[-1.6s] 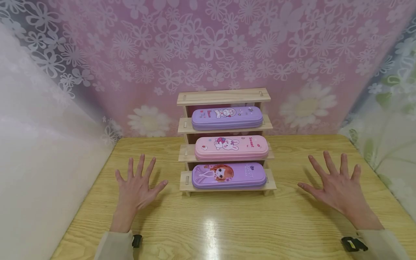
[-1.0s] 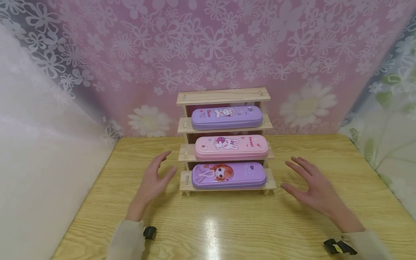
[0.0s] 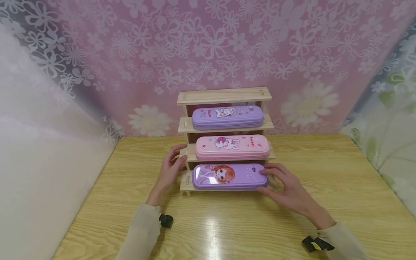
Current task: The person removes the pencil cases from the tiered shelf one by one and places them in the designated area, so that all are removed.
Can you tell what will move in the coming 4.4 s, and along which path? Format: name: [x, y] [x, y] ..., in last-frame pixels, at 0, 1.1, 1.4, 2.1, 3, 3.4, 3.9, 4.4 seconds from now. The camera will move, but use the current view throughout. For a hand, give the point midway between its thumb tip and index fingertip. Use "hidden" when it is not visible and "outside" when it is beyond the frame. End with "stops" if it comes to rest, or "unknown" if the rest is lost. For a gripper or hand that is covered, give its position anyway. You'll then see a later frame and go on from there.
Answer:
purple pencil case with girl picture: [230, 176] [258, 180] [277, 179] [314, 180] [334, 157] [350, 157] stops
right hand: [264, 182] [294, 188] [315, 188] [356, 191] [361, 176] [372, 177] [371, 178] [355, 166]

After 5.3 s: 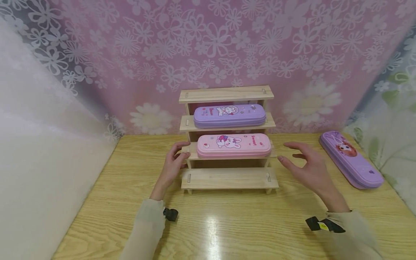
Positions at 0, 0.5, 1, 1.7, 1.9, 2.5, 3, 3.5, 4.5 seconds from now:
pink pencil case with bunny picture: [234, 145] [234, 145] [235, 146] [245, 154] [250, 156] [279, 152] [304, 152] [323, 150] [328, 159]
right hand: [286, 152] [269, 146] [267, 147] [276, 158] [281, 161] [313, 162] [337, 166] [354, 170] [352, 175]

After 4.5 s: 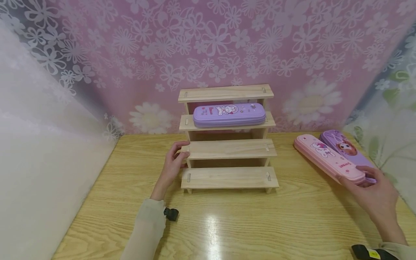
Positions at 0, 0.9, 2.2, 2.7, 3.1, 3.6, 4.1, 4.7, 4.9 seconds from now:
purple pencil case with bunny picture: [229, 114] [229, 114] [229, 114] [229, 114] [229, 114] [231, 116] [236, 122] [258, 134] [268, 137]
right hand: [352, 174] [346, 178] [291, 131] [275, 121] [261, 116] [260, 120] [266, 132] [290, 149] [301, 154]

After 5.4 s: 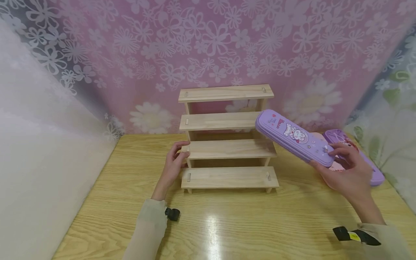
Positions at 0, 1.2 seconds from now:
purple pencil case with bunny picture: [295, 138] [307, 156]
right hand: [326, 161] [329, 170]

